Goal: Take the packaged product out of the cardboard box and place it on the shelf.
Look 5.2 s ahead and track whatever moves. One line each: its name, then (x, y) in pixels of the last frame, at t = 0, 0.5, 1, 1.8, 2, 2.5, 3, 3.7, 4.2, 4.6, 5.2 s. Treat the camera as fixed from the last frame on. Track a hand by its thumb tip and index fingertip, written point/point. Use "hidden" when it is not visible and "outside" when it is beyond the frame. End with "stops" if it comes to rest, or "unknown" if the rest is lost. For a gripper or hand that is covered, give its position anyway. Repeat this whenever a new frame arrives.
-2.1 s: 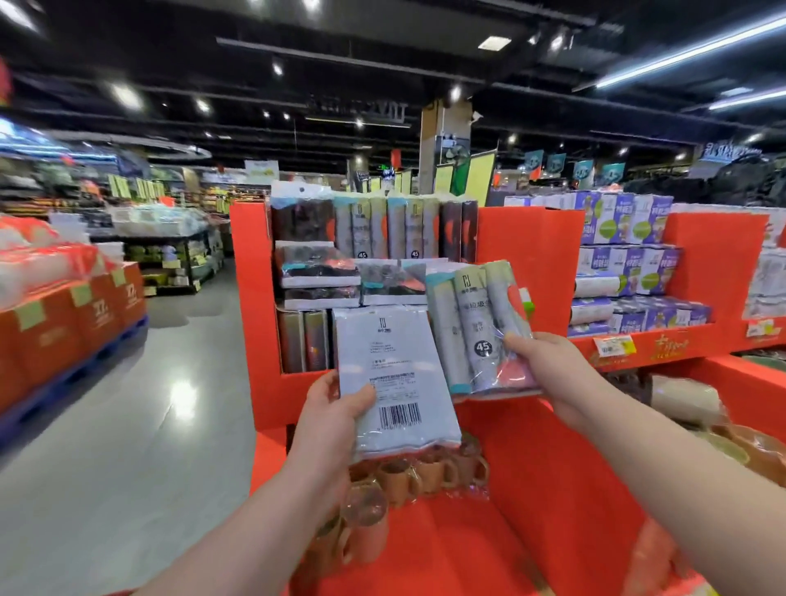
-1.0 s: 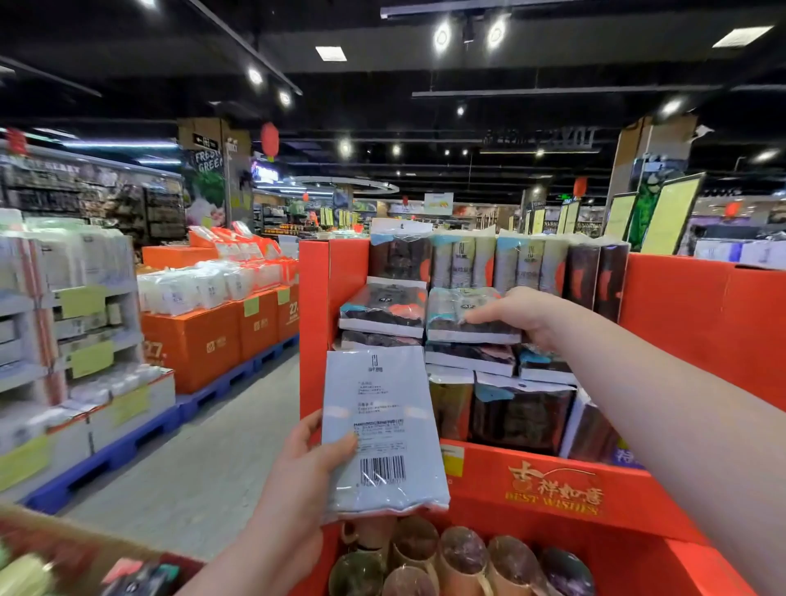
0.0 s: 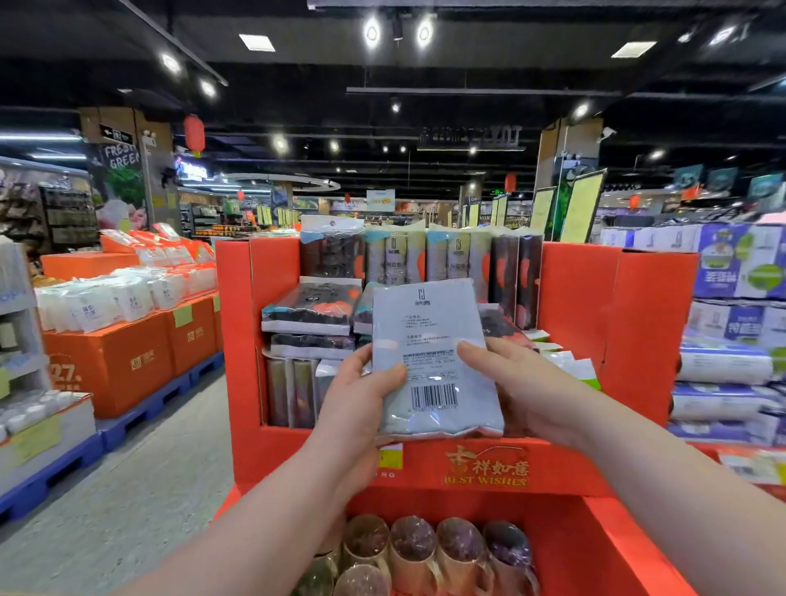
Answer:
black pack of garbage bag rolls with white back: (434, 359) (517, 306) (509, 306) (487, 307) (482, 307) (482, 309) (474, 316) stops
left hand: (406, 372)/(400, 345) (502, 306)/(473, 289) (507, 286)/(523, 297) (461, 321)/(462, 338) (469, 319)/(460, 295) (464, 322)/(455, 292) (446, 364)/(448, 338) (400, 594)/(404, 565) outside outside outside
right hand: (450, 348)/(435, 352) (520, 300)/(518, 300) (530, 251)/(506, 273) (518, 298)/(510, 304) (511, 294)/(501, 306) (479, 341)/(496, 295) (479, 353)/(492, 305) outside/(437, 570) outside outside outside

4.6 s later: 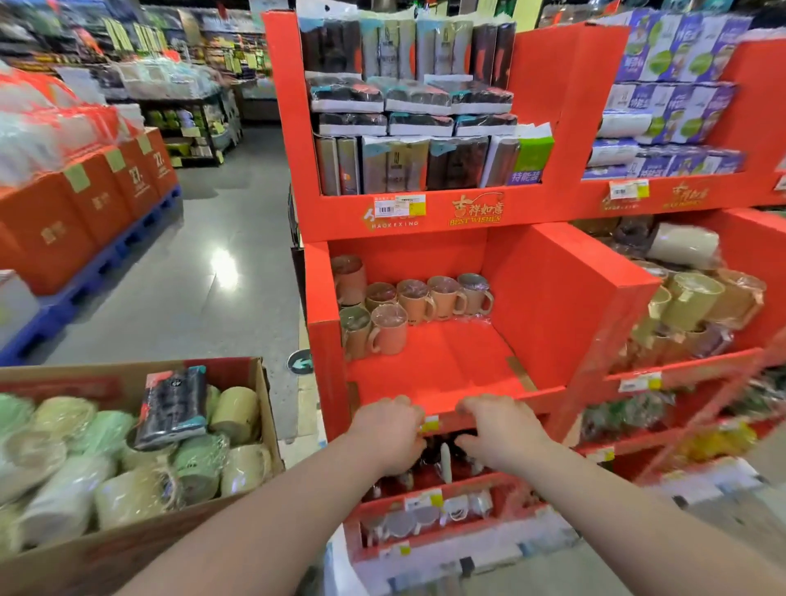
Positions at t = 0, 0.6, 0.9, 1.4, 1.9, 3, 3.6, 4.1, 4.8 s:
black pack of garbage bag rolls with 45 label: (172, 407) (172, 407) (172, 407) (172, 407) (172, 407) (194, 410) (215, 414) (280, 484) (495, 409)
left hand: (421, 436)/(414, 416) (306, 477)/(302, 456) (217, 460)/(214, 447) (113, 447)/(117, 441) (113, 434)/(115, 416) (143, 421)/(138, 412) (174, 421)/(169, 412) (243, 527)/(235, 506) (480, 434)/(465, 415)
right hand: (455, 430)/(454, 403) (359, 476)/(357, 444) (274, 446)/(274, 422) (191, 422)/(202, 409) (174, 403)/(185, 398) (188, 406)/(198, 399) (208, 415)/(222, 404) (283, 514)/(296, 489) (524, 441)/(521, 422)

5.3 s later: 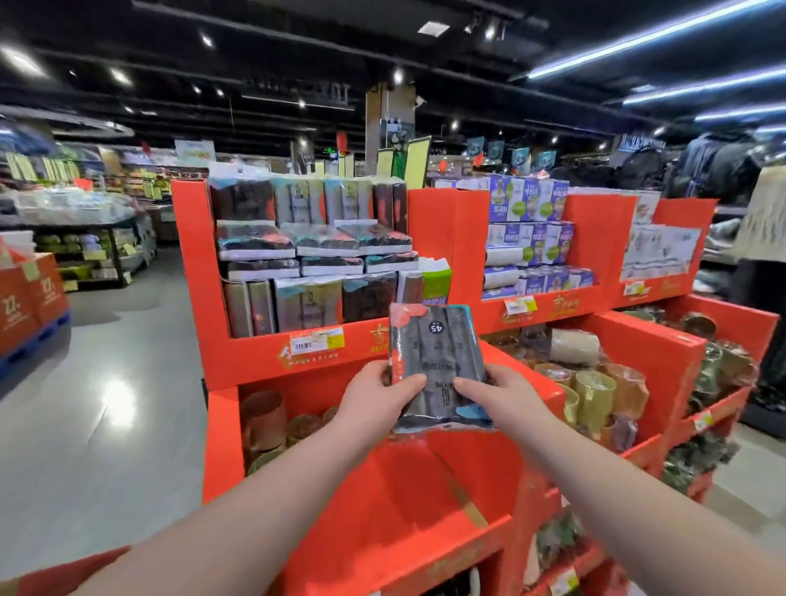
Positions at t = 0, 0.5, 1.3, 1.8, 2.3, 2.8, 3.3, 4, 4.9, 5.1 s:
black pack of garbage bag rolls with 45 label: (437, 366) (389, 269) (349, 205) (350, 221) (341, 224) (350, 225) stops
left hand: (422, 376)/(418, 376) (376, 268)/(365, 271) (361, 208)/(337, 214) (356, 205)/(332, 208) (319, 219)/(311, 203) (337, 207)/(322, 202) (354, 226)/(336, 203) (345, 231)/(326, 213) (340, 249)/(338, 222) (352, 292)/(348, 275)
right hand: (454, 384)/(449, 377) (403, 278)/(413, 267) (359, 204)/(369, 200) (355, 207)/(360, 202) (354, 194)/(351, 215) (377, 230)/(361, 209) (386, 221)/(367, 207) (360, 226)/(359, 213) (371, 250)/(368, 212) (372, 282)/(369, 257)

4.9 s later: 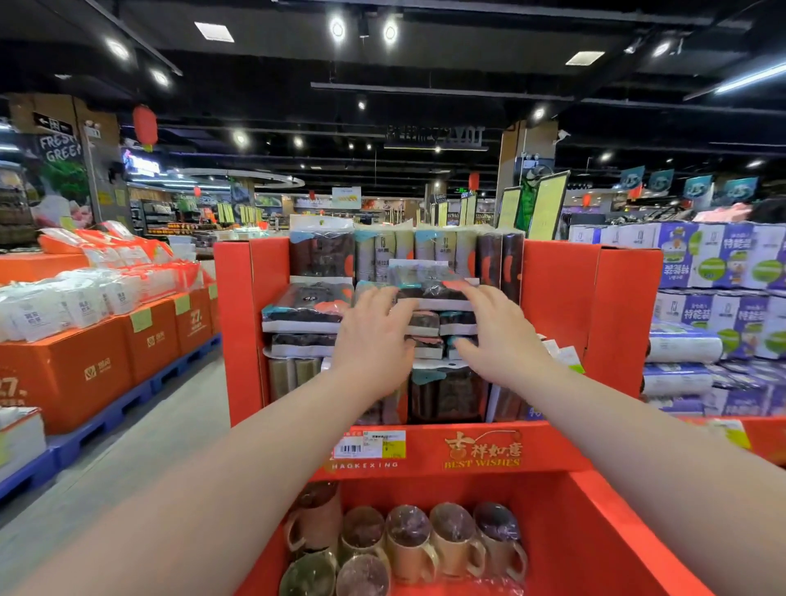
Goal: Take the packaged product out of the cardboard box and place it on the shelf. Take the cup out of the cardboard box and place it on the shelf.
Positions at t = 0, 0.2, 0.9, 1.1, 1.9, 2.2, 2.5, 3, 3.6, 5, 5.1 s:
left hand: (410, 333)/(412, 294) (416, 398)/(417, 370) outside outside outside outside outside outside outside outside outside
right hand: (456, 335)/(457, 280) (451, 385)/(452, 344) outside outside outside outside outside outside outside outside outside

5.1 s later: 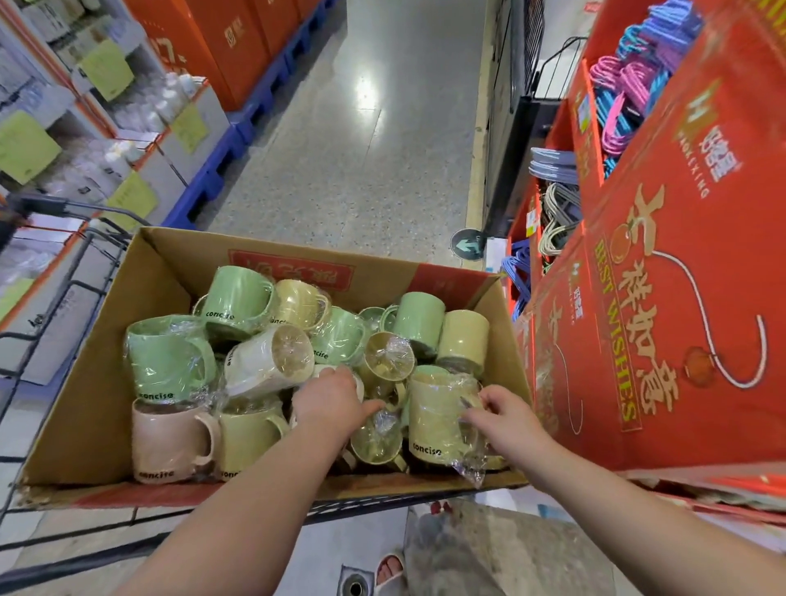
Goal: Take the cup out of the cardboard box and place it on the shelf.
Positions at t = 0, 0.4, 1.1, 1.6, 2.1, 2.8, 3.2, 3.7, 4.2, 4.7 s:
yellow-green mug in plastic wrap: (440, 415) (434, 422) (447, 461) (566, 553) outside outside outside outside outside outside
off-white mug in plastic wrap: (344, 385) (347, 412) (371, 451) (466, 542) outside outside outside outside outside outside
left hand: (382, 394)/(342, 377) (347, 385)/(331, 390) (350, 461)/(340, 463) (453, 561)/(433, 574) outside outside outside outside outside outside
right hand: (462, 412)/(478, 415) (456, 422)/(470, 422) (469, 469)/(486, 482) (582, 573)/(607, 590) outside outside outside outside outside outside

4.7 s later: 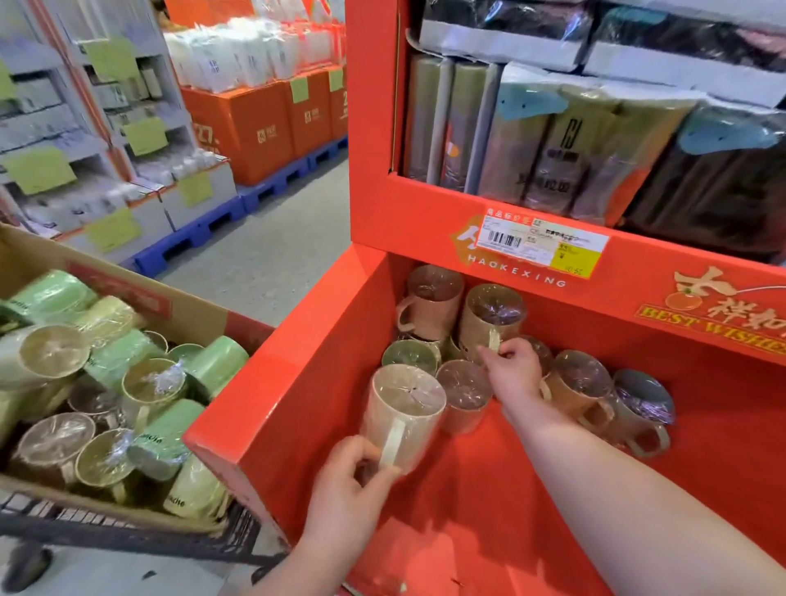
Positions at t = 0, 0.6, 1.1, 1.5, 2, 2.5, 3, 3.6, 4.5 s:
off-white mug in plastic wrap: (402, 417) (413, 404) (502, 387) (536, 389) (551, 351) (550, 339) (548, 339) (547, 347) (547, 347)
left hand: (403, 472)/(381, 473) (417, 457)/(394, 460) (487, 447)/(488, 452) (508, 488)/(500, 450) (422, 556)/(416, 533) (422, 550)/(407, 540) (417, 547)/(410, 536) (426, 544)/(422, 523) outside
right hand: (480, 343)/(495, 349) (475, 354)/(496, 354) (488, 416)/(509, 451) (548, 427)/(551, 438) (554, 372)/(560, 381) (547, 359)/(551, 368) (532, 359)/(550, 380) (520, 490)/(530, 472) outside

